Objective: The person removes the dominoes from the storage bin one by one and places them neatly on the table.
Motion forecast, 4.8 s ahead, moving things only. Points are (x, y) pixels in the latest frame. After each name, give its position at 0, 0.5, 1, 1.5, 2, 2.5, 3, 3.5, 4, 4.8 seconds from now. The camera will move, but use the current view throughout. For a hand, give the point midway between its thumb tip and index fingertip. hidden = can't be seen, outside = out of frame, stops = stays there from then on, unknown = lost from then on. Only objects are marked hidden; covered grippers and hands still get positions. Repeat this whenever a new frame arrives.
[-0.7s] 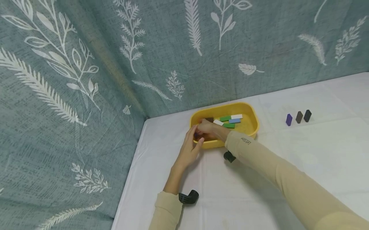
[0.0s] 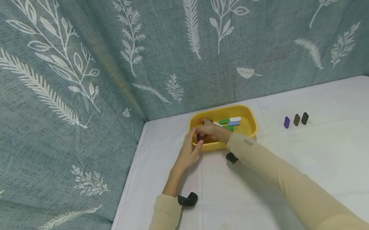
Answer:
purple domino: (198, 137) (214, 122) (236, 99) (275, 87) (314, 92) (319, 111) (316, 117) stops
right hand: (190, 127) (202, 112) (225, 91) (262, 78) (298, 83) (303, 103) (300, 110) (298, 111) (298, 112) (332, 99)

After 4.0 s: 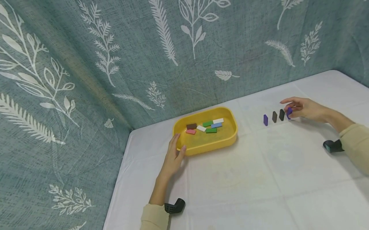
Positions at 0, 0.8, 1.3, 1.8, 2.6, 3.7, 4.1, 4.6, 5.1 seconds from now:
green domino: (211, 130) (211, 130) (211, 130) (211, 130) (205, 134) hidden hidden hidden (190, 125)
right hand: (274, 109) (302, 96) (271, 105) (212, 112) (192, 127) (175, 144) (175, 146) (175, 144) (180, 124)

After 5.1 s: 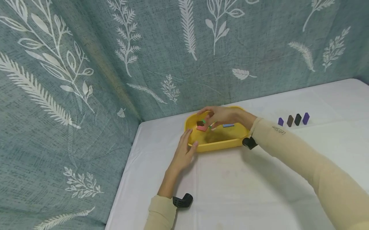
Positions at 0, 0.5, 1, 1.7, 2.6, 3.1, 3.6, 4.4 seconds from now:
green domino: (205, 122) (232, 95) (290, 83) (324, 104) (315, 114) stops
right hand: (194, 120) (220, 94) (276, 79) (306, 97) (297, 111) (297, 112) (298, 113) (322, 97)

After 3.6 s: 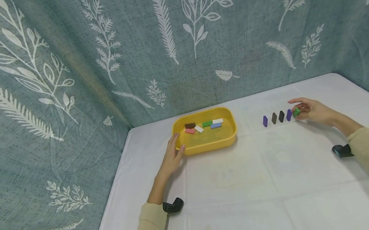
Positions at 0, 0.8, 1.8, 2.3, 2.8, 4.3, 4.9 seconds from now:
pink domino: (190, 131) (190, 131) (190, 131) (190, 131) (188, 130) (181, 141) (182, 142)
right hand: (281, 111) (302, 94) (219, 108) (193, 113) (179, 121) (171, 136) (173, 137)

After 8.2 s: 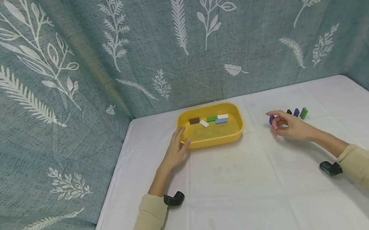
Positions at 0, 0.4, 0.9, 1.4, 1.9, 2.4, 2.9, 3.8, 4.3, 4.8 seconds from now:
white domino: (204, 123) (204, 123) (204, 123) (204, 123) (204, 123) (204, 123) (204, 123) (199, 126) (186, 138) hidden
right hand: (260, 123) (261, 124) (262, 124) (272, 123) (281, 129) (237, 123) (205, 113) (189, 122) (177, 132) (177, 134)

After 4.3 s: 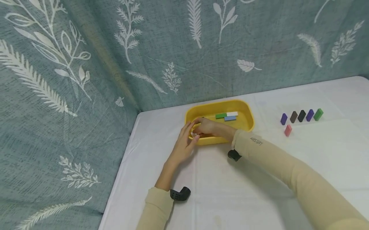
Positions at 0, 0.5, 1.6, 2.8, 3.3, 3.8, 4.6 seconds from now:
white domino: (194, 134) hidden (200, 132) (260, 117) (297, 125) (303, 131) (297, 128)
right hand: (186, 128) (185, 130) (189, 127) (247, 109) (283, 116) (290, 122) (283, 122)

